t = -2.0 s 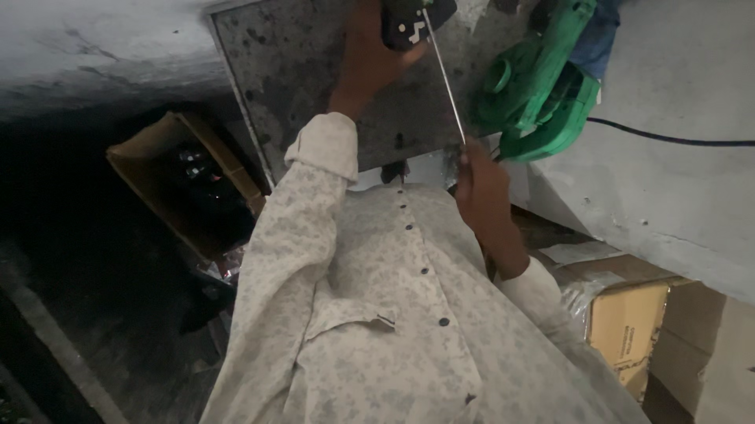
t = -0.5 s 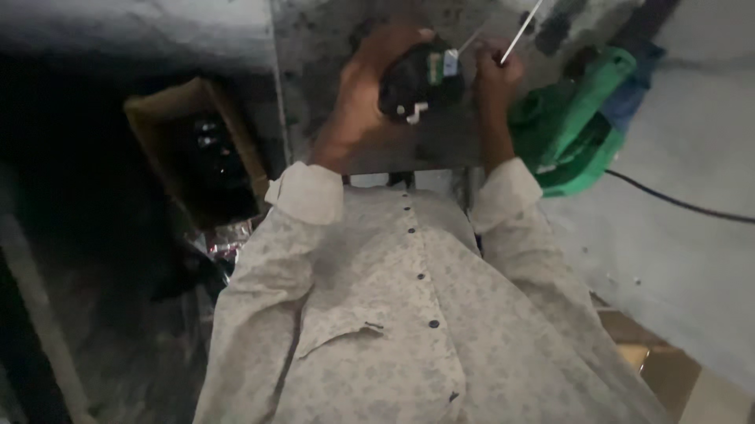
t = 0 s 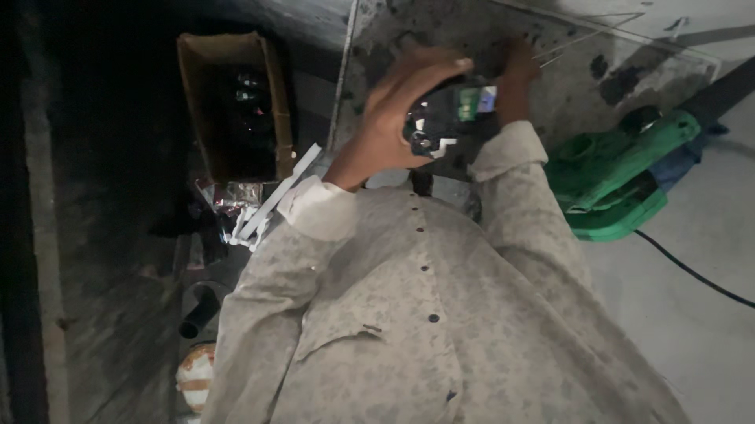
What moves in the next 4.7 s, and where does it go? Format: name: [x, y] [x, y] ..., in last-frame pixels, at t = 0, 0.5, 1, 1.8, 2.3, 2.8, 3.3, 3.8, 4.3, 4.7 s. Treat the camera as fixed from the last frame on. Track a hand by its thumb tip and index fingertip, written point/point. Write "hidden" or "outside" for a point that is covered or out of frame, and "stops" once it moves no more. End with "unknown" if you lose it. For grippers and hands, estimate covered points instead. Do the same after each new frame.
black toner cartridge: [448, 115] [373, 86] [429, 135] [376, 99] [409, 61] [451, 97] [455, 85] [455, 92] [447, 96] [445, 100]
long green-handled screwdriver: [545, 61] [543, 95] [462, 134] [529, 101] [572, 119] [519, 178] [490, 200] [500, 196] [526, 196] [499, 180]
left hand: [465, 134]/[461, 65] [403, 115]/[367, 49] [411, 64]/[419, 65] [395, 126]/[390, 120] [417, 80]/[429, 85] [437, 46]/[458, 49] [426, 44]/[442, 50] [429, 50]/[443, 56] [434, 53]/[444, 57] [422, 51]/[439, 55]
right hand: [498, 56]/[514, 16] [521, 82]/[513, 83] [470, 189]/[447, 171] [513, 74]/[531, 87] [568, 100]/[576, 111] [505, 222]/[509, 208] [508, 253]/[505, 232] [519, 249]/[518, 221] [568, 244]/[555, 216] [525, 210]/[523, 204]

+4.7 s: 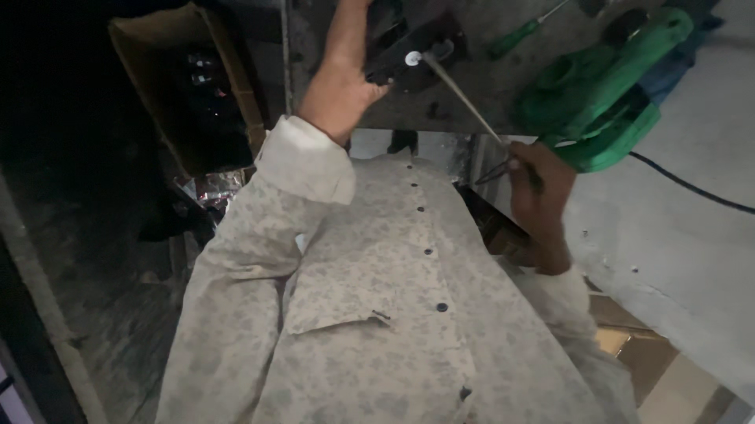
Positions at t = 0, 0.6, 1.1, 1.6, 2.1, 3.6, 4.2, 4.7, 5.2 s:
black toner cartridge: [413, 45] [421, 60] [428, 49] [418, 43] [431, 39] [418, 3] [414, 12] [422, 13] [428, 35]
long green-handled screwdriver: [486, 127] [510, 132] [520, 148] [565, 111] [653, 125] hidden [513, 70] [485, 105] [442, 159]
left hand: outside [378, 4]/[411, 2] outside outside outside outside outside outside [380, 34]/[423, 35]
right hand: [518, 156]/[515, 149] [528, 166]/[525, 162] [567, 185]/[556, 172] [635, 126]/[615, 119] [542, 89]/[547, 96] [450, 47]/[458, 45] [525, 113]/[518, 105] [467, 136]/[509, 99] [450, 98]/[481, 50]

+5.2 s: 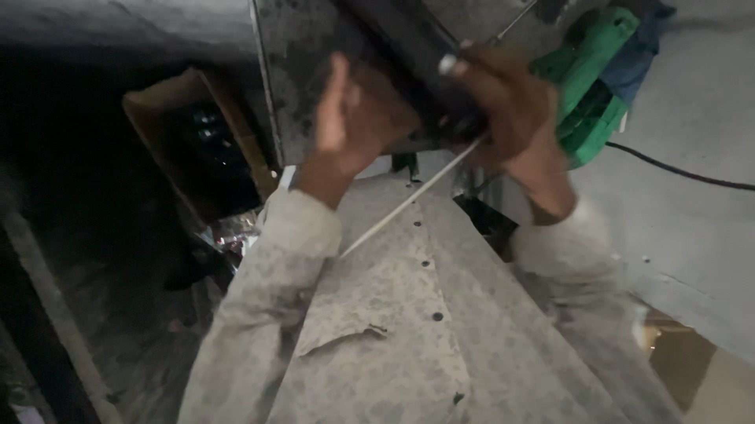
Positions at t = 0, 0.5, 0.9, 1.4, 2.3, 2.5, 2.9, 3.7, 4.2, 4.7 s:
black toner cartridge: [413, 59] [386, 59] [369, 50] [368, 46] [351, 47] [348, 55] [343, 51] [352, 46] [357, 43] [379, 57]
long green-handled screwdriver: [442, 174] [445, 121] [447, 155] [450, 161] [444, 133] [453, 152] [443, 143] [461, 141] [420, 122] [476, 152]
left hand: [367, 65]/[409, 59] [331, 21]/outside [298, 0]/outside [294, 5]/outside [288, 15]/[318, 3] [284, 15]/[304, 10] [280, 14]/[317, 19] [277, 27]/[324, 47] [289, 9]/[330, 7] [319, 8]/[332, 8]
right hand: [442, 114]/[463, 66] [481, 149]/[479, 125] [467, 196]/[467, 182] [472, 203]/[467, 183] [476, 164]/[464, 142] [503, 202]/[486, 172] [487, 189]/[470, 161] [510, 191]/[495, 160] [453, 151]/[442, 129] [437, 128]/[443, 120]

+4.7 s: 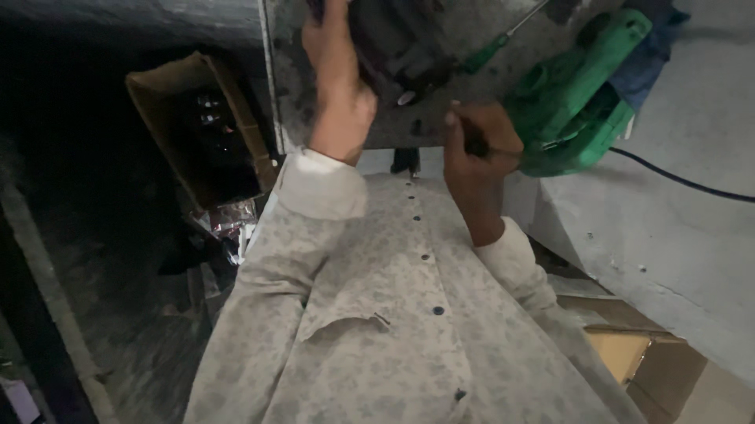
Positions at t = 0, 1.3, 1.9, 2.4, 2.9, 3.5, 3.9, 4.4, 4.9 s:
black toner cartridge: [395, 49] [383, 34] [378, 26] [395, 35] [386, 33] [391, 25] [385, 20] [382, 34] [390, 41]
long green-handled screwdriver: [490, 150] [457, 123] [450, 118] [439, 116] [457, 135] [455, 114] [444, 108] [472, 134] [481, 139]
right hand: [451, 124]/[458, 117] [478, 159]/[476, 143] [468, 150]/[466, 132] [454, 137]/[450, 125] [479, 168]/[475, 162] [475, 147]/[473, 129] [458, 135]/[454, 120] [500, 169]/[491, 153] [509, 172]/[502, 156]

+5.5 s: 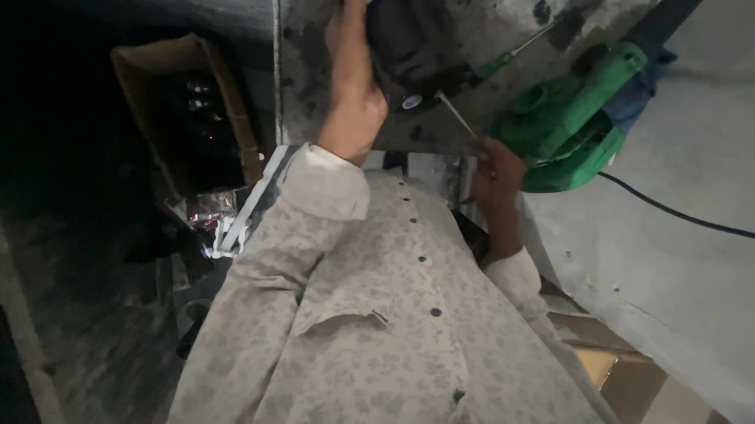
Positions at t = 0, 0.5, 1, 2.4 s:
black toner cartridge: [415, 52] [395, 65] [367, 81] [374, 80]
long green-handled screwdriver: [472, 132] [487, 146] [451, 183] [460, 164]
left hand: outside [355, 16]/[362, 15] [364, 60]/[345, 41] [380, 48]/[349, 36]
right hand: [485, 156]/[483, 143] [473, 176]/[471, 165] [474, 229]/[475, 208] [482, 189]/[476, 176]

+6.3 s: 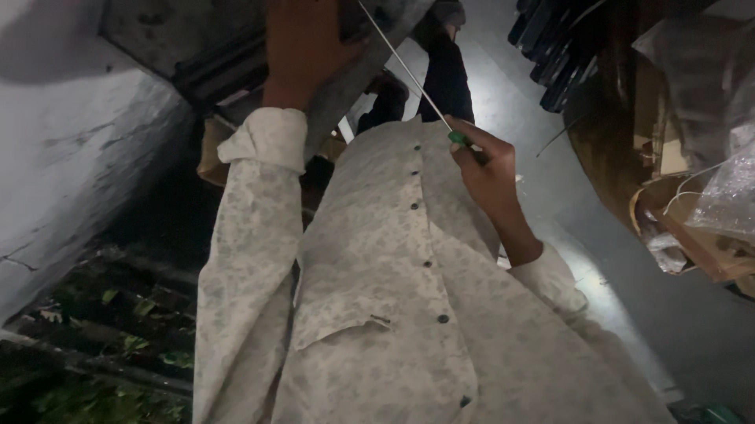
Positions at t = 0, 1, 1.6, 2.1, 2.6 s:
long green-handled screwdriver: [419, 86] [442, 79] [437, 76] [437, 68] [396, 61]
right hand: [456, 147]/[451, 118] [472, 126]/[475, 101] [469, 123]/[469, 99] [474, 112]/[470, 90] [428, 131]/[427, 107]

